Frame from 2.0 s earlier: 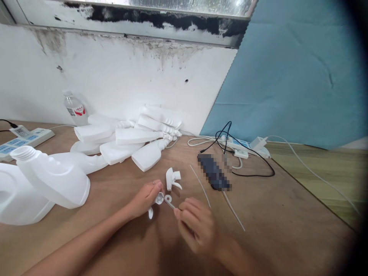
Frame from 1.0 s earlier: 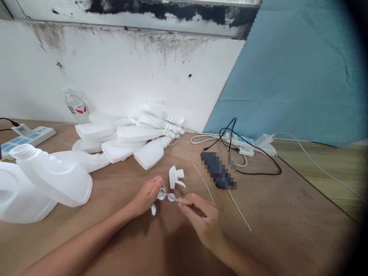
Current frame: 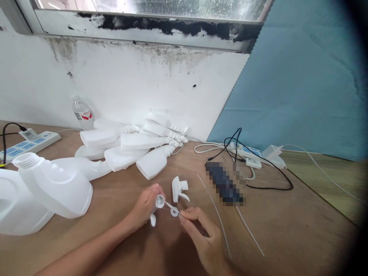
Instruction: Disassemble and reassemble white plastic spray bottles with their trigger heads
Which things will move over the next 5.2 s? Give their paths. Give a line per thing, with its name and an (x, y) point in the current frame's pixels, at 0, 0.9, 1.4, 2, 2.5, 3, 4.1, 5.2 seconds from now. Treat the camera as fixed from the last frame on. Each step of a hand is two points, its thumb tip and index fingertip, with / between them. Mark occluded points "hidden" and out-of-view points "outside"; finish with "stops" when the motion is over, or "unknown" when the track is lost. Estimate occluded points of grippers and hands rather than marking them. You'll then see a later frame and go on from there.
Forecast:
small clear-handled screwdriver: (179, 212) (186, 210) (185, 212) (193, 218) (210, 210) (204, 207) (208, 209) hidden
white trigger spray head: (158, 204) (158, 213) (157, 212) (144, 200) (116, 214) (147, 211) (175, 200) (175, 200)
left hand: (159, 185)/(164, 203) (164, 192)/(165, 212) (160, 193)/(161, 209) (145, 180)/(150, 199) (126, 202)/(125, 204) (153, 204)/(155, 206) (176, 126)/(177, 119) (164, 257)/(160, 232)
right hand: (182, 218)/(182, 225) (187, 209)/(191, 212) (187, 210)/(189, 212) (186, 215)/(188, 222) (208, 210)/(200, 202) (202, 209)/(195, 202) (205, 209)/(196, 201) (183, 179)/(178, 195)

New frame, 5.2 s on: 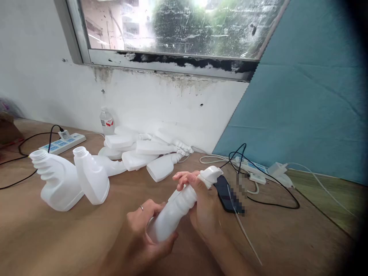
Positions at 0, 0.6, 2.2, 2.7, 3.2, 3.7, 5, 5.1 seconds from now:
white trigger spray head: (210, 176) (190, 160) (329, 142) (298, 143) (190, 175) (163, 205) (154, 203) (153, 202)
white plastic spray bottle: (171, 215) (165, 222) hidden (40, 195) stops
thin translucent dip tube: hidden hidden (263, 188) (250, 190) (210, 262) hidden hidden hidden
left hand: (170, 233)/(168, 215) (158, 200)/(170, 203) unknown
right hand: (188, 173)/(184, 184) (191, 173)/(180, 181) (335, 147)/(299, 150) (298, 149)/(272, 154) (194, 184)/(183, 190) (170, 211)/(185, 227) (184, 197)/(180, 202) (190, 198)/(187, 204)

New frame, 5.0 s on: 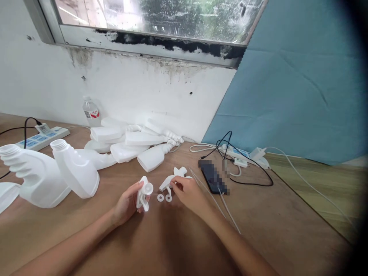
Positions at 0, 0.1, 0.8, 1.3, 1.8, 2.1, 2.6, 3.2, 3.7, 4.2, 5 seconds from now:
small clear-handled screwdriver: hidden hidden hidden (176, 193) (158, 195) (156, 197) (172, 191) (165, 194) (158, 196) (157, 196) (175, 191)
right hand: (173, 184)/(170, 189) (179, 185)/(177, 190) (200, 186)/(202, 194) (173, 194)/(169, 195) (164, 200)/(163, 206) (161, 207)/(157, 202) (170, 188)/(172, 203) (165, 191)/(160, 196) (160, 202)/(159, 200) (160, 204)/(158, 202) (172, 187)/(178, 204)

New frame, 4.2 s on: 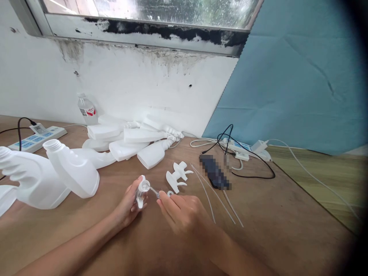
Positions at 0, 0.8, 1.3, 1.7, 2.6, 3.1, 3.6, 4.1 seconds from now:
small clear-handled screwdriver: (158, 195) (176, 190) (179, 180) (175, 210) (206, 190) (204, 189) hidden hidden
white trigger spray head: (143, 189) (146, 196) (157, 179) (145, 177) (162, 181) stops
white trigger spray head: hidden hidden hidden hidden hidden hidden (230, 178) (198, 171)
white plastic spray bottle: (151, 154) (151, 154) (151, 154) (151, 154) (151, 154) (154, 153) (175, 197) (156, 243)
white ring gasket: hidden hidden (159, 196) (155, 218) stops
left hand: (143, 176)/(144, 192) (148, 181)/(148, 195) (161, 169)/(157, 179) (150, 177)/(148, 175) (163, 187)/(164, 177) (167, 160)/(160, 144) (178, 223)/(180, 180) (146, 225)/(185, 248)
right hand: (162, 203)/(160, 200) (174, 185)/(180, 202) (182, 176)/(176, 179) (180, 208)/(172, 206) (204, 190)/(203, 189) (200, 190)/(199, 184) (214, 188)/(196, 175) (202, 191)/(174, 181)

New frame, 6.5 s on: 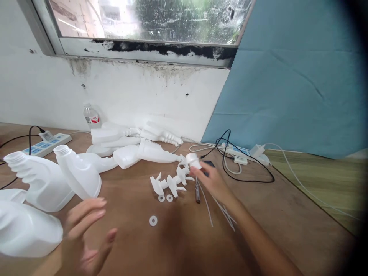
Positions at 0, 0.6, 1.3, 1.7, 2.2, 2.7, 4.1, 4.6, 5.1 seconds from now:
small clear-handled screwdriver: (197, 192) (197, 192) (179, 202) (173, 211) (179, 205) (179, 196) (188, 199) stops
white trigger spray head: (193, 161) (146, 184) (150, 191) (150, 191) (150, 193) (151, 201) (142, 195) (140, 189) (140, 189)
white trigger spray head: (183, 161) (183, 161) (183, 161) (183, 161) (183, 161) (183, 161) (182, 157) (199, 164) (202, 156)
white plastic spray bottle: (154, 152) (154, 152) (154, 152) (154, 152) (154, 152) (154, 152) (153, 151) (153, 170) (163, 197)
right hand: (191, 168)/(190, 174) (200, 188)/(194, 189) (168, 199)/(167, 198) (166, 204)/(161, 205) (167, 199)/(166, 204) (169, 197)/(171, 199) (178, 158)/(175, 154) (196, 169)/(191, 161) (205, 154)/(193, 159)

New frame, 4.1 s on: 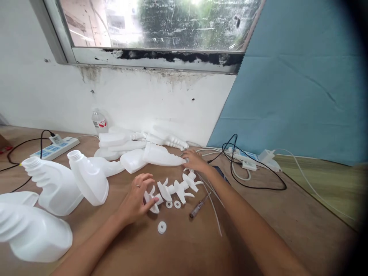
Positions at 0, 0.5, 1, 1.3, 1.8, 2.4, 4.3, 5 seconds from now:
white trigger spray head: (190, 163) (212, 172) (219, 166) (241, 167) (238, 160) (300, 139) (173, 231) (168, 209)
white plastic spray bottle: (159, 156) (162, 177) (175, 205) (179, 202) (175, 195) (180, 205) (76, 235) (76, 235)
thin translucent dip tube: hidden hidden hidden hidden hidden (250, 173) (239, 220) hidden
left hand: (155, 197)/(155, 183) (149, 187)/(140, 167) (161, 215)/(160, 203) (156, 199)/(167, 199) (156, 194)/(165, 195) (154, 197)/(168, 205) unknown
right hand: (185, 163)/(181, 159) (206, 176)/(201, 168) (217, 161)/(205, 166) (226, 180)/(201, 160) (223, 173)/(211, 158) (296, 145)/(283, 131) (182, 239)/(170, 226) (205, 190)/(211, 174)

